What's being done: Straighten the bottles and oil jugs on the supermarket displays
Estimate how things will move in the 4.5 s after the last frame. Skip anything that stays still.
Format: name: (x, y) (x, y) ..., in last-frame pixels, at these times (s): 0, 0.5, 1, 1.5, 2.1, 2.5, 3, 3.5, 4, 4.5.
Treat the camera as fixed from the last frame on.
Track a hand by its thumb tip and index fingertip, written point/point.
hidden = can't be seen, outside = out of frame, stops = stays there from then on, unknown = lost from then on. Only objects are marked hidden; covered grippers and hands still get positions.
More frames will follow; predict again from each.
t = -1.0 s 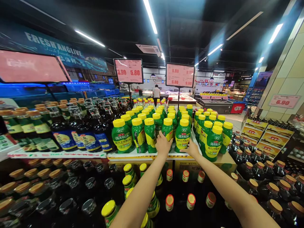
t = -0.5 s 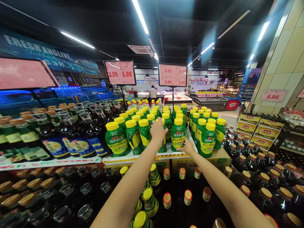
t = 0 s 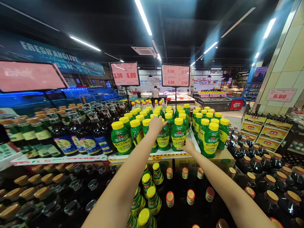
left hand: (167, 122)/(161, 120) (152, 123)/(146, 122) (153, 123)/(148, 121) (155, 123)/(154, 120) (140, 122)/(132, 122) (140, 115)/(131, 121) (132, 120)/(128, 116) (143, 120)/(136, 121) stops

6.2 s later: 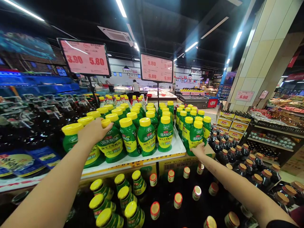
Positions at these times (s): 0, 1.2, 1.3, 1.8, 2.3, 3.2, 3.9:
green sauce bottle with yellow cap: (171, 110) (171, 110) (171, 110) (171, 110) (171, 110) (171, 107) (201, 103)
left hand: (114, 122)/(102, 120) (154, 123)/(146, 117) (155, 123)/(147, 117) (154, 122)/(149, 118) (149, 121)/(146, 117) (147, 118)/(144, 115) (172, 128)/(164, 110)
right hand: (189, 149)/(200, 142) (164, 143)/(170, 132) (164, 146)/(169, 134) (168, 150)/(170, 142) (168, 146)/(170, 139) (168, 105)/(169, 99) (210, 88)/(212, 66)

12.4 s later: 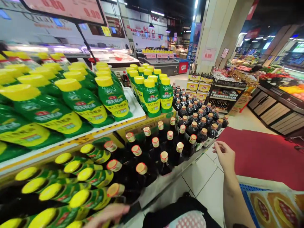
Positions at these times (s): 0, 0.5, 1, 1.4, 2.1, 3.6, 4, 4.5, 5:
dark jug with tan cap: (218, 126) (218, 126) (218, 126) (218, 126) (218, 126) (218, 126) (223, 124) (227, 122) (238, 118)
right hand: (215, 144)/(214, 143) (228, 134)/(226, 133) (236, 133)/(240, 129) (213, 146)/(215, 141) (232, 122)/(232, 120) (226, 128)/(227, 122) (225, 128)/(226, 122) (231, 126)/(225, 121) (229, 128)/(223, 120)

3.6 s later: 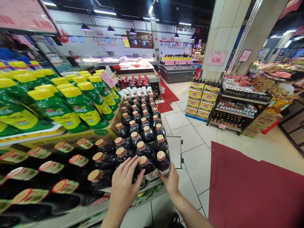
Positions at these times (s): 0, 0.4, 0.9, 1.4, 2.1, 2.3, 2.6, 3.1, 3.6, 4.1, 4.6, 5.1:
dark jug with tan cap: (163, 163) (163, 165) (166, 162) (166, 160) (166, 156) stops
dark jug with tan cap: (147, 167) (149, 166) (149, 166) (137, 174) (134, 175) (138, 174) (139, 174) (143, 172) (144, 170) (147, 165) stops
dark jug with tan cap: (127, 178) (127, 178) (127, 178) (127, 178) (130, 177) (129, 178) (127, 179) (130, 179) (128, 177) (121, 180) (124, 177) (126, 173)
dark jug with tan cap: (101, 179) (101, 179) (101, 179) (101, 179) (101, 179) (101, 179) (101, 179) (101, 179) (101, 179) (102, 186) (99, 186) (102, 184)
left hand: (143, 169)/(140, 158) (150, 162)/(146, 154) (147, 163)/(144, 154) (119, 175)/(122, 165) (118, 175)/(113, 172) (114, 177)/(111, 176) (108, 183)/(111, 176) (114, 185)/(109, 183) (110, 185)/(110, 173) (81, 183)/(80, 179) (72, 179)/(81, 179) (82, 174)/(83, 178)
right hand: (159, 173)/(168, 161) (161, 172)/(170, 161) (169, 173)/(167, 159) (165, 174)/(165, 156) (132, 178)/(136, 158) (126, 171)/(131, 160) (126, 171)/(133, 162) (127, 171)/(133, 163) (125, 173)/(131, 163) (80, 193)/(89, 173) (90, 177)/(98, 169) (145, 147)/(149, 139)

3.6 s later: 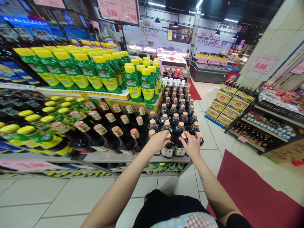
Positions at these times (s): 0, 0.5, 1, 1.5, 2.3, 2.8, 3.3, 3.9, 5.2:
left hand: (169, 142)/(169, 135) (153, 134)/(151, 131) (150, 129)/(150, 132) (154, 129)/(151, 132) (189, 123)/(189, 119) (207, 127)/(207, 124) (206, 125)/(206, 123) (208, 127)/(207, 122) (161, 136)/(166, 133)
right hand: (180, 138)/(183, 133) (156, 138)/(162, 129) (159, 132)/(162, 129) (202, 124)/(204, 120) (199, 121)/(202, 120) (204, 123)/(200, 124) (200, 125)/(193, 129) (199, 123)/(197, 114) unknown

